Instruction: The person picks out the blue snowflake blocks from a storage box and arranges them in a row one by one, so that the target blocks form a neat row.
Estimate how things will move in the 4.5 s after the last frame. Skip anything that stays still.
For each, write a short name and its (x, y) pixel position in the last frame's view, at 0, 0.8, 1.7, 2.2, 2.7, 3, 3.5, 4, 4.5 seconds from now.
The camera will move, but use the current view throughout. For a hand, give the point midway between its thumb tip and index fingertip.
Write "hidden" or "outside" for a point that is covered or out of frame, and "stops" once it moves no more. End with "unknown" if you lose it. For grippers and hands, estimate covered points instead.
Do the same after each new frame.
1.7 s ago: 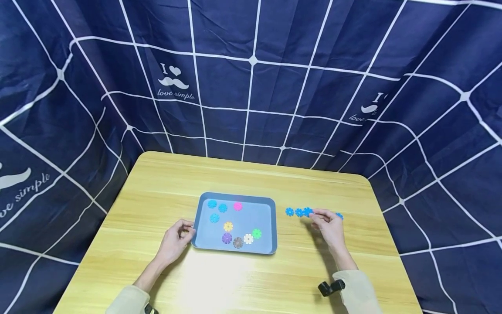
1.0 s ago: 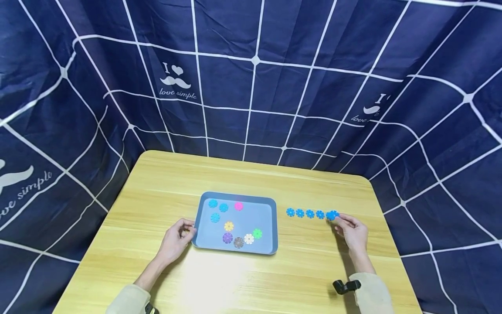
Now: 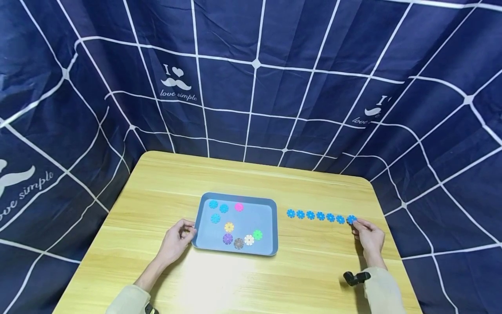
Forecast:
right hand: (363, 222) (363, 223) (358, 220) (337, 213) (302, 210) (281, 211) (252, 211) (239, 209) (231, 207)

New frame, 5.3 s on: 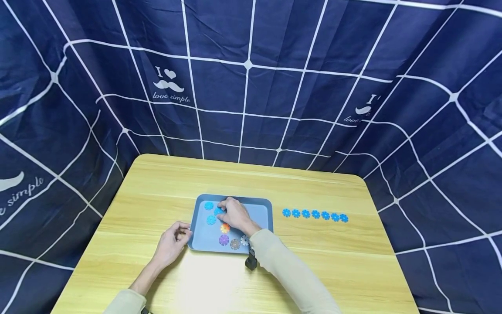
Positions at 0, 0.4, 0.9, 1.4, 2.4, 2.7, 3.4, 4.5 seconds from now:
blue snowflake block: (219, 211) (220, 213) (219, 215) (227, 213) (256, 215) (272, 215) (313, 216) (357, 219)
right hand: (223, 212) (223, 215) (227, 214) (235, 213) (266, 217) (285, 217) (324, 219) (368, 221)

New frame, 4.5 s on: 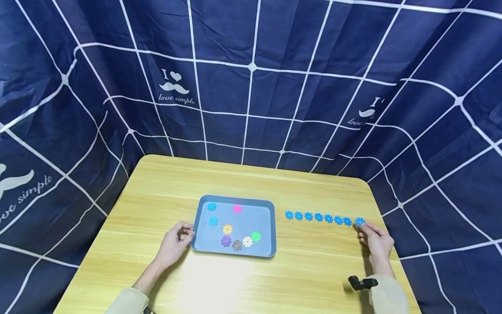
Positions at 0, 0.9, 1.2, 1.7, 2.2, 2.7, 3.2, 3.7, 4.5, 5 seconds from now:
right hand: (371, 224) (370, 225) (370, 224) (354, 219) (320, 213) (278, 215) (243, 219) (223, 220) (218, 223) (220, 223)

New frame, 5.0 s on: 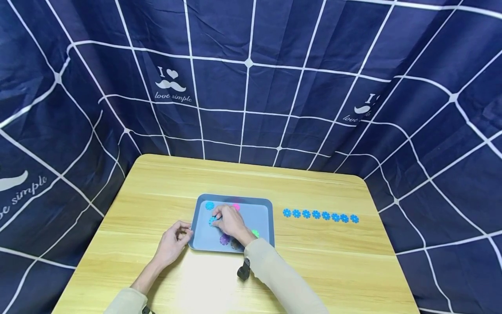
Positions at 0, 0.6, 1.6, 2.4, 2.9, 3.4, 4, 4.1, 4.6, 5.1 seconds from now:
blue snowflake block: (213, 221) (218, 220) (260, 210) (308, 212) (338, 216) (357, 219) (363, 221) stops
right hand: (218, 222) (225, 220) (270, 212) (319, 213) (348, 217) (367, 222) (374, 222) stops

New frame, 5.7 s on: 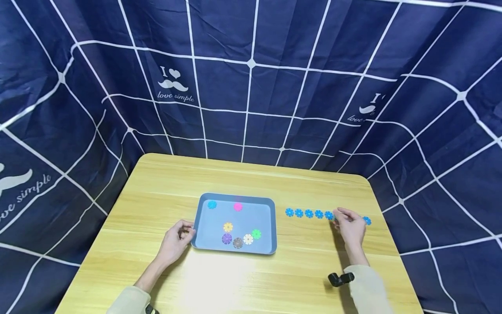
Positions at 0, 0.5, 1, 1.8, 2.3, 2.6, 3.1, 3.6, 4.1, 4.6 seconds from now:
blue snowflake block: (212, 204) (212, 204) (212, 204) (212, 204) (212, 204) (214, 209) (216, 210) (215, 216) (225, 212) (246, 208)
right hand: (345, 211) (293, 206) (246, 209) (219, 205) (216, 206) (217, 210) (218, 214) (221, 215) (233, 212) (257, 210)

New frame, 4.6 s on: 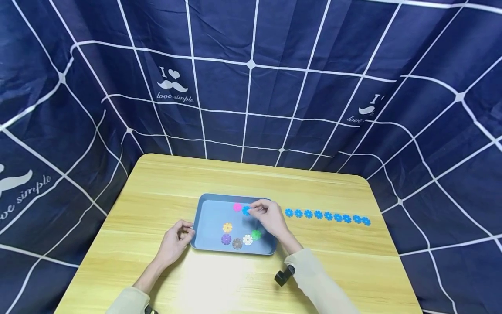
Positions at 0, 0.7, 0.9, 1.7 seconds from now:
blue snowflake block: (246, 209) (275, 205) (278, 205) (280, 212)
right hand: (256, 211) (285, 205) (288, 206) (291, 212)

